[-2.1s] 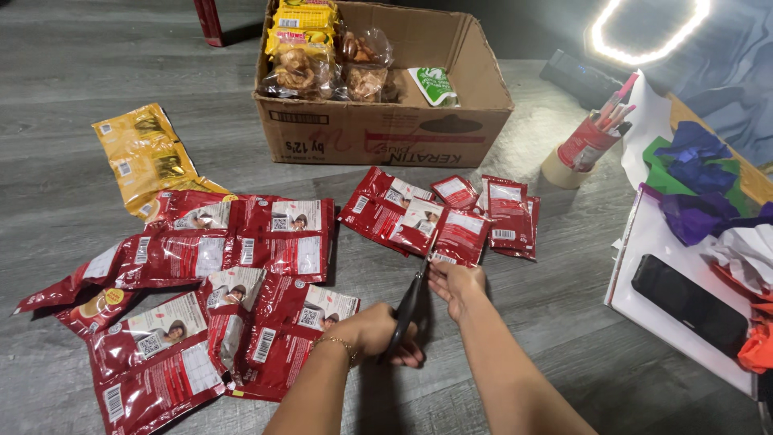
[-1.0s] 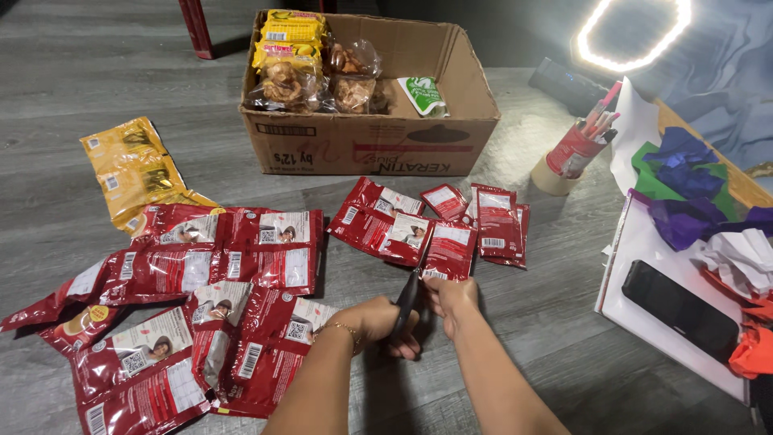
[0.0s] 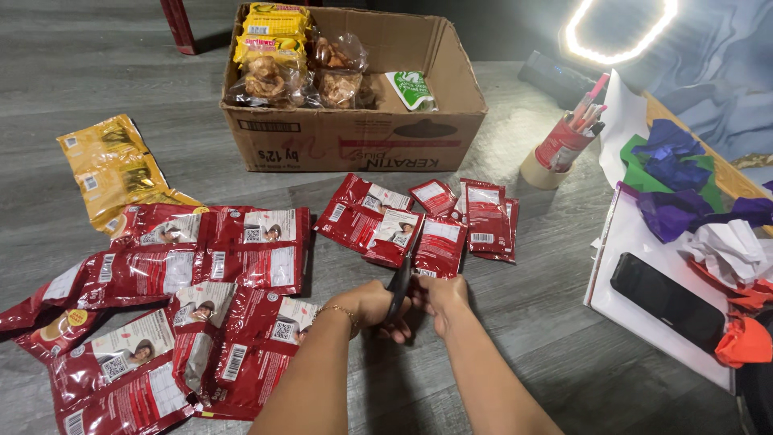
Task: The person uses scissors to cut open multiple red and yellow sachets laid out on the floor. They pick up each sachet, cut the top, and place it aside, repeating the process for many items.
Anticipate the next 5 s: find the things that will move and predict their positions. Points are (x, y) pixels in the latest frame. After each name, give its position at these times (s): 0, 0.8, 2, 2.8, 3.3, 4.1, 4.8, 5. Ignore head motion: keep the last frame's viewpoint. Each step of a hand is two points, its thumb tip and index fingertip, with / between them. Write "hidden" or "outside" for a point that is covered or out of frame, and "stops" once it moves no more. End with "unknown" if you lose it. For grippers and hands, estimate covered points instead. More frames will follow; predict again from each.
black-handled scissors: (402, 275) (402, 274) (321, 236) (328, 238) (325, 239) (342, 254) (356, 318) (361, 315)
red sachet with barcode: (440, 248) (438, 252) (388, 225) (469, 207) (468, 191) stops
red sachet with photo: (393, 237) (389, 236) (365, 228) (466, 219) hidden hidden hidden hidden
red sachet with barcode: (347, 221) (347, 221) (347, 221) (347, 221) (347, 228) (374, 210) (406, 227) (403, 234)
red sachet with photo: (376, 197) (376, 197) (376, 197) (376, 197) (366, 199) (348, 188) (370, 218) (366, 226)
left hand: (404, 305)/(407, 316) (403, 307)/(411, 311) (328, 266)/(311, 263) (335, 262)/(332, 266) (335, 270)/(320, 266) (347, 283)/(331, 292) (356, 354)/(354, 372) (364, 354)/(361, 372)
right hand: (420, 278)/(417, 274) (419, 283)/(416, 278) (384, 255)/(393, 249) (475, 235)/(495, 239) (377, 244)/(392, 249) (384, 242)/(410, 250) (411, 251)/(410, 246) (408, 255)/(406, 251)

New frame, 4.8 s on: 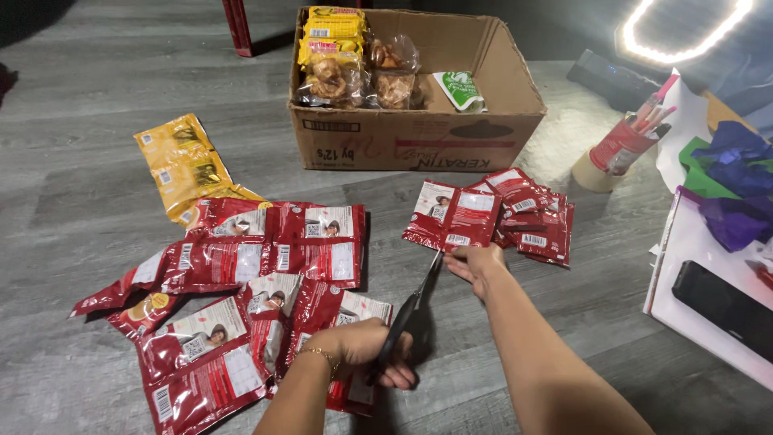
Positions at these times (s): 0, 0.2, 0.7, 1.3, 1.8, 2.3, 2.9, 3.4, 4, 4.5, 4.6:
black-handled scissors: (407, 312) (411, 309) (422, 306) (422, 308) (421, 308) (425, 305) (424, 300) (429, 293) (430, 288) stops
red sachet with barcode: (471, 222) (469, 228) (471, 235) (469, 235) (471, 236) (470, 238) (469, 241) (469, 244) stops
red sachet with photo: (430, 214) (427, 220) (429, 224) (426, 225) (427, 226) (426, 228) (423, 231) (422, 235) stops
left hand: (408, 346)/(405, 364) (414, 347)/(411, 365) (427, 342)/(427, 352) (430, 340)/(428, 353) (428, 345)/(423, 355) (437, 337)/(430, 356) (434, 335)/(427, 354) (435, 326)/(433, 338) (435, 319)/(434, 331) (436, 313)/(439, 323) (437, 316)/(439, 325)
right hand: (456, 251)/(454, 246) (452, 254)/(451, 250) (454, 257)/(451, 257) (453, 257)/(448, 258) (454, 259)/(449, 259) (450, 262)/(446, 262) (448, 268)/(445, 266) (446, 273)/(444, 269) (444, 277)/(444, 271) stops

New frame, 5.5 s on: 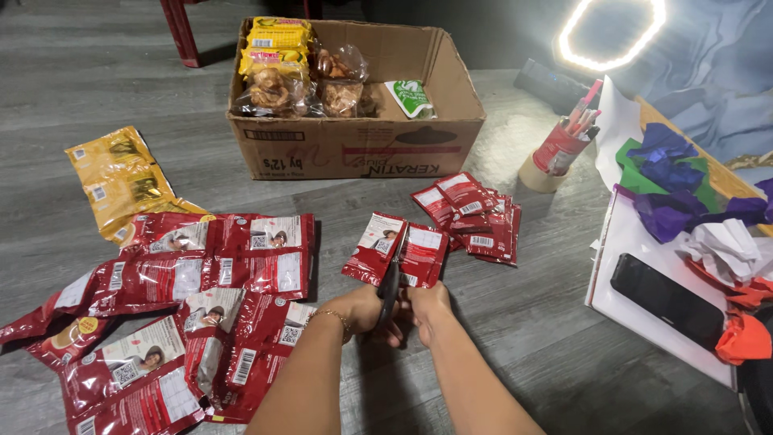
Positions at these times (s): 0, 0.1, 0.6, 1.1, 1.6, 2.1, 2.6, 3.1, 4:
black-handled scissors: (391, 278) (391, 277) (389, 277) (365, 264) (339, 250) (340, 246) (320, 246) (237, 251) (236, 238)
red sachet with barcode: (423, 255) (423, 256) (418, 258) (412, 243) (380, 236) (401, 205) (451, 197) (436, 205) (436, 205)
red sachet with photo: (374, 248) (376, 247) (367, 238) (367, 238) (367, 238) (394, 233) (459, 218) hidden hidden
long strip of red sachets: (203, 350) (203, 350) (203, 350) (203, 350) (203, 350) (203, 350) (203, 350) (240, 367) (286, 312)
left hand: (405, 302)/(411, 313) (409, 303)/(413, 320) (405, 303)/(409, 311) (377, 273)/(383, 285) (343, 276)/(334, 287) (344, 276)/(329, 282) (329, 268)/(333, 273) (251, 279)/(253, 292) (254, 269)/(237, 276)
right hand: (407, 290)/(402, 287) (407, 292)/(403, 286) (407, 293)/(401, 284) (400, 264)/(410, 247) (371, 265)/(406, 267) (399, 241)/(412, 235) (446, 228)/(459, 215) (303, 315)/(314, 307) (392, 268)/(394, 258)

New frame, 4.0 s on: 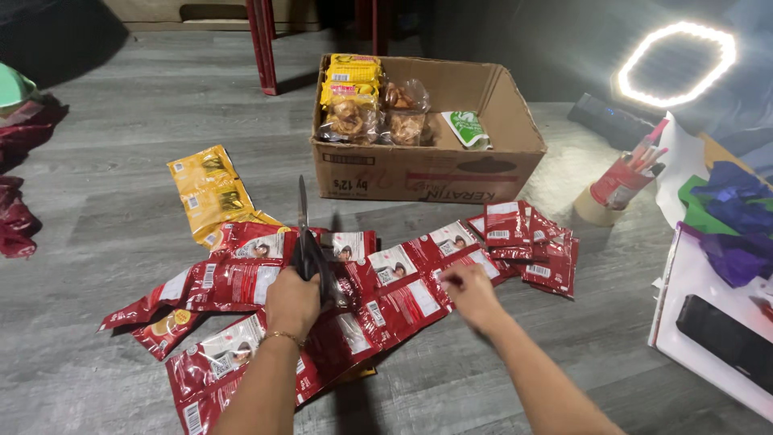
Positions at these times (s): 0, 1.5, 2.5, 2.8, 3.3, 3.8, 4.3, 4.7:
black-handled scissors: (306, 245) (355, 276) (422, 314) (314, 294) (299, 233) (385, 327) (382, 330) (383, 334)
long strip of red sachets: (344, 317) (306, 287) (334, 290) (314, 294) (298, 257) (298, 263) (306, 262) (303, 256)
twisted strip of red sachets: (242, 273) (242, 273) (242, 273) (242, 273) (230, 202) (233, 208) stops
left hand: (320, 275)/(303, 280) (371, 291)/(357, 308) (441, 324)/(445, 340) (344, 303)/(331, 323) (310, 257)/(286, 265) (395, 335)/(409, 362) (393, 335)/(405, 360) (399, 352)/(417, 369)
right hand: (441, 284)/(444, 274) (449, 260)/(444, 263) (447, 257)/(443, 260) (451, 256)/(440, 256) (428, 281)/(419, 277) (410, 280)/(406, 282) (416, 280)/(410, 279) (408, 267)/(404, 268)

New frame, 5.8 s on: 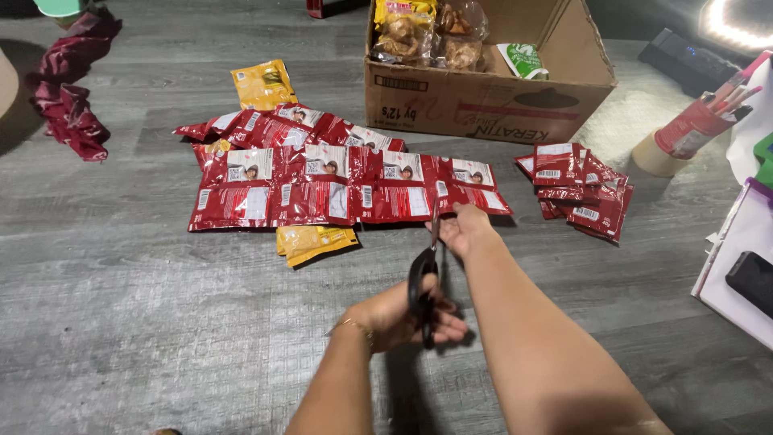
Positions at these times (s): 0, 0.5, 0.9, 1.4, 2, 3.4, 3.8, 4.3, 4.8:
black-handled scissors: (425, 268) (441, 260) (439, 259) (437, 262) (444, 255) (435, 232) (432, 231) (432, 225) (428, 212)
left hand: (438, 284)/(452, 310) (456, 268)/(464, 289) (455, 276)/(460, 291) (454, 277)/(458, 291) (463, 273)/(470, 293) (453, 240)/(458, 264) (451, 236)/(458, 262) (453, 234)/(457, 255) (448, 225)/(452, 244)
right hand: (459, 208)/(453, 206) (457, 212)/(442, 213) (457, 213)/(444, 218) (463, 212)/(446, 223) (451, 202)/(442, 212) (445, 202)/(437, 206) (441, 202)/(434, 208) stops

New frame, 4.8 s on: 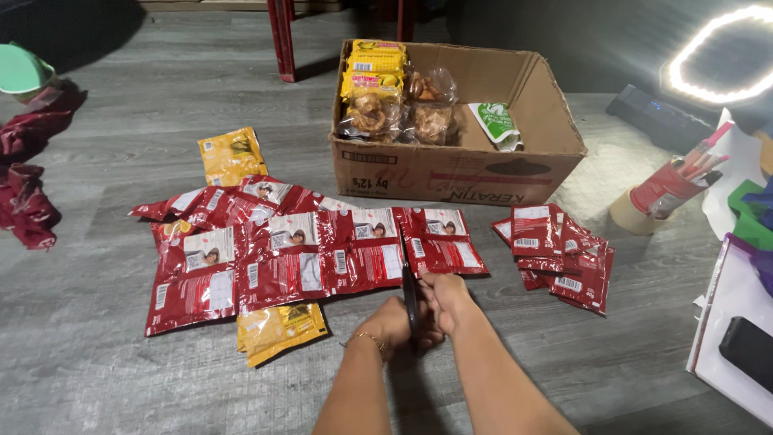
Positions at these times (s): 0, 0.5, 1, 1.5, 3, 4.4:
black-handled scissors: (408, 285) (408, 279) (404, 273) (395, 281) (421, 305) (419, 305)
long strip of red sachets: (319, 254) (318, 252) (279, 264) stops
red twin sachet: hidden hidden (442, 238) (453, 238) (466, 238) (464, 241)
left hand: (430, 299)/(436, 320) (431, 296)/(433, 310) (419, 287)/(429, 297) (408, 291)/(420, 310) (419, 337)/(418, 350) (423, 330)/(416, 342)
right hand: (425, 270)/(419, 274) (423, 269)/(416, 277) (425, 270)/(420, 276) (467, 265)/(456, 266) (461, 258)/(463, 256) (466, 269)/(462, 267)

